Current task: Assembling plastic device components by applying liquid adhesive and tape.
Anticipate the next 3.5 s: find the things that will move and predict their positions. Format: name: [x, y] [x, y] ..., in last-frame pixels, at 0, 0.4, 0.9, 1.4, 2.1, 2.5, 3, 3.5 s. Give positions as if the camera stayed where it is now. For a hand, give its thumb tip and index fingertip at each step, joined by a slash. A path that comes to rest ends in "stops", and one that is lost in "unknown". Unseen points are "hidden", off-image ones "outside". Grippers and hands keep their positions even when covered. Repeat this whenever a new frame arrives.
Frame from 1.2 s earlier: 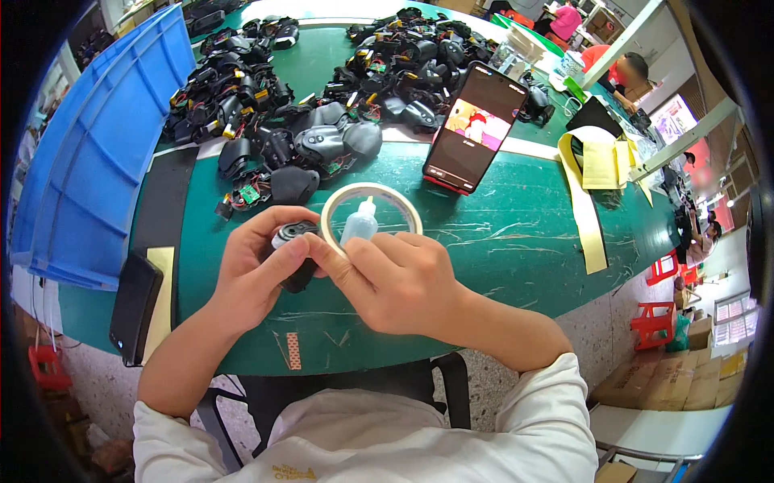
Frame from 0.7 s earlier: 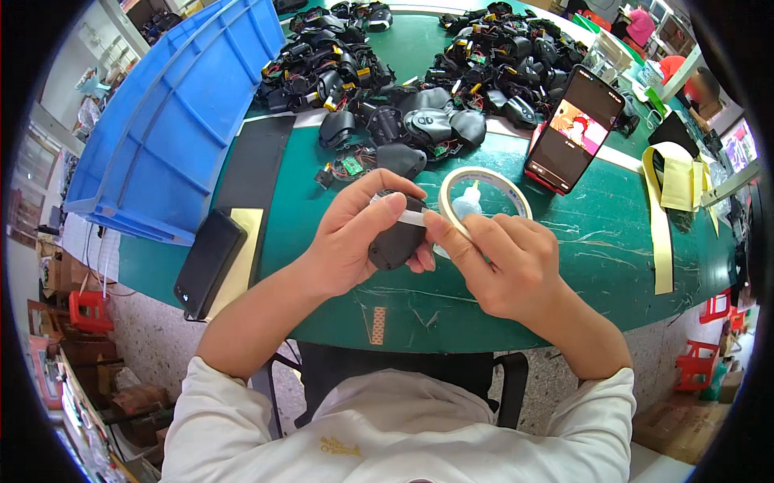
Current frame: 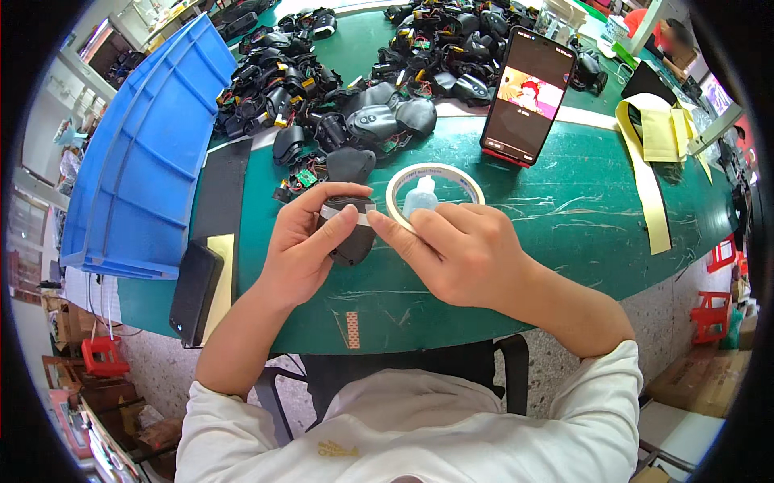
black plastic device housing: [350, 229] [345, 242] [361, 276] [309, 276] [355, 248] [363, 247] [377, 260] [374, 261]
roll of white tape: [435, 204] [432, 216] [425, 242] [549, 214] [571, 217] stops
left hand: [354, 209]/[368, 192] [331, 211]/[344, 186] [368, 293]/[379, 286] [302, 263]/[309, 264] [394, 263]/[355, 199] [394, 264]/[369, 218] [392, 270]/[380, 233] [402, 282]/[380, 234]
right hand: [415, 242]/[383, 214] [411, 255]/[380, 222] [404, 305]/[376, 284] [518, 246]/[505, 220] [347, 274]/[386, 238] [359, 260]/[406, 240] [373, 260]/[386, 241] [375, 255]/[382, 231]

